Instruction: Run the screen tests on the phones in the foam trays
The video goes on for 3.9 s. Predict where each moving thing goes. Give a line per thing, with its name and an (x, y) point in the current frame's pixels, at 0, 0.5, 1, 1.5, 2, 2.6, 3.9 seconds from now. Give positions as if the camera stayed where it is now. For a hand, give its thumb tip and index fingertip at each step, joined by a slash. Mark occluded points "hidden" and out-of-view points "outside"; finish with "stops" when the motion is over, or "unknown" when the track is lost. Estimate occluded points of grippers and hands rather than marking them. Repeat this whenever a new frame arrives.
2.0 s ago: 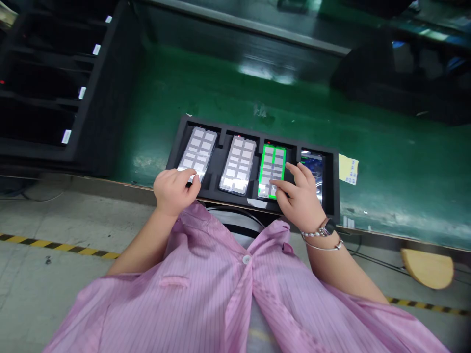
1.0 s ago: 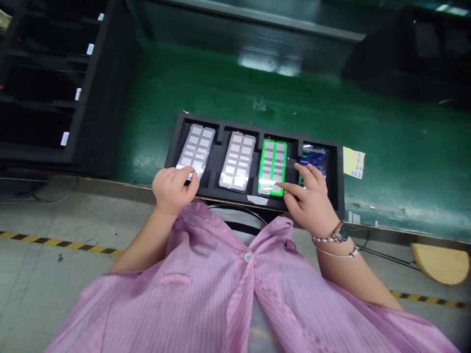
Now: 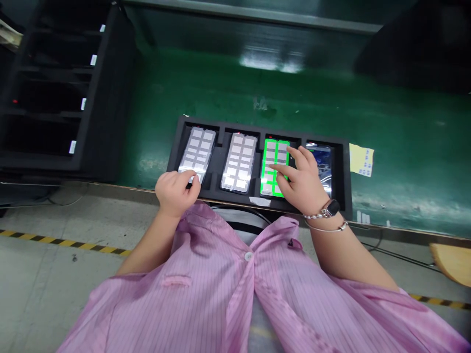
right hand: (278, 173)/(269, 168) (292, 169)/(283, 163) (273, 164)/(265, 156) (292, 161)/(286, 152) (275, 172)/(267, 166) (271, 179)/(262, 172) (245, 145)/(239, 134)

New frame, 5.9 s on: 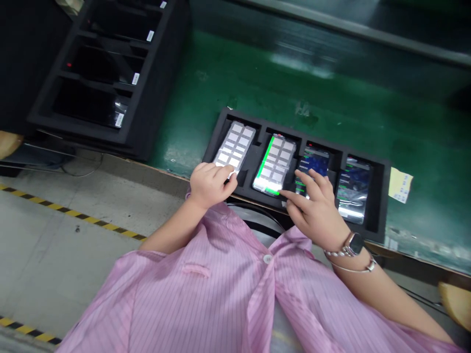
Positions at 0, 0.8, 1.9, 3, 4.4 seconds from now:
right hand: (288, 198)/(280, 193) (294, 162)/(292, 153) (290, 151)/(290, 133) (276, 195)/(267, 186) (280, 189)/(274, 185)

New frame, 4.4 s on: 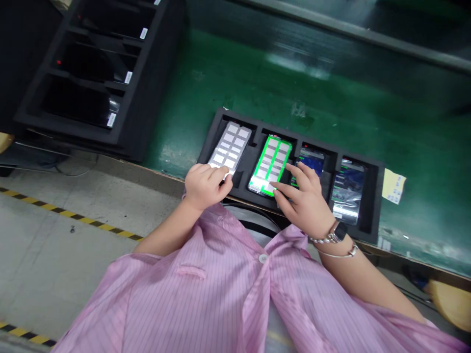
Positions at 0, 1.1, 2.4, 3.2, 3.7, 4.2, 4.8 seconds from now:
right hand: (275, 190)/(269, 185) (283, 181)/(278, 172) (287, 165)/(285, 157) (305, 166)/(312, 143) (336, 201)/(349, 184) (346, 207)/(350, 191) (281, 202)/(275, 193)

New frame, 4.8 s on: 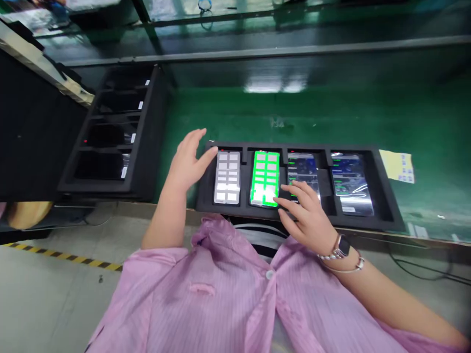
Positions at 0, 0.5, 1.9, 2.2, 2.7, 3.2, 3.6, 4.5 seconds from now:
left hand: (214, 148)/(207, 131) (216, 136)/(218, 135) (216, 131)/(217, 143) (214, 131)/(216, 142) (213, 131)/(213, 142) (213, 131)/(214, 143) (212, 132)/(213, 143) (215, 132)/(219, 139)
right hand: (281, 209)/(272, 201) (267, 207)/(263, 198) (222, 193)/(218, 191) (221, 204)/(216, 202) (241, 205)/(236, 204) (243, 198)/(238, 195) (242, 182)/(239, 178) (231, 164)/(223, 155)

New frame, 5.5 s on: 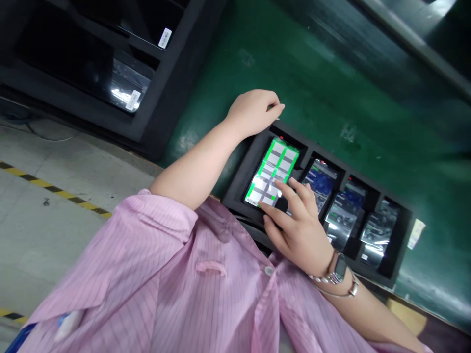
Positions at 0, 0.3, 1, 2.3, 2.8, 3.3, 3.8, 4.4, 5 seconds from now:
right hand: (269, 215)/(259, 205) (269, 207)/(260, 196) (284, 201)/(279, 191) (284, 184)/(281, 172) (272, 172)/(273, 151) (306, 187)/(306, 163) (284, 207)/(279, 195) (279, 224)/(271, 217) (271, 170)/(272, 153)

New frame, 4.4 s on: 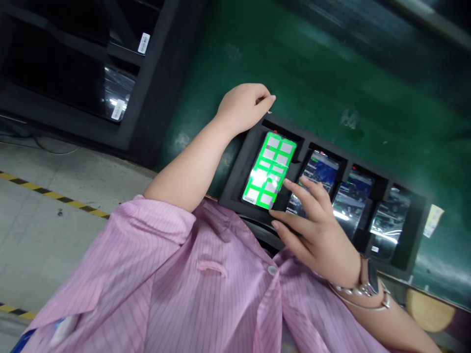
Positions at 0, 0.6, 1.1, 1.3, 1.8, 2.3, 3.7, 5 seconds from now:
left hand: (274, 94)/(269, 114) (273, 94)/(266, 111) (273, 95)/(263, 113) (272, 95)/(260, 113) (270, 94)/(259, 109) (296, 170)/(297, 154) (309, 241)/(316, 218) (309, 239)/(311, 218)
right hand: (279, 220)/(271, 214) (267, 166)/(267, 148) (290, 208)/(285, 192) (273, 208)/(275, 191) (305, 238)/(302, 219) (367, 260)/(400, 250) (319, 243)/(346, 223) (310, 241)/(331, 227)

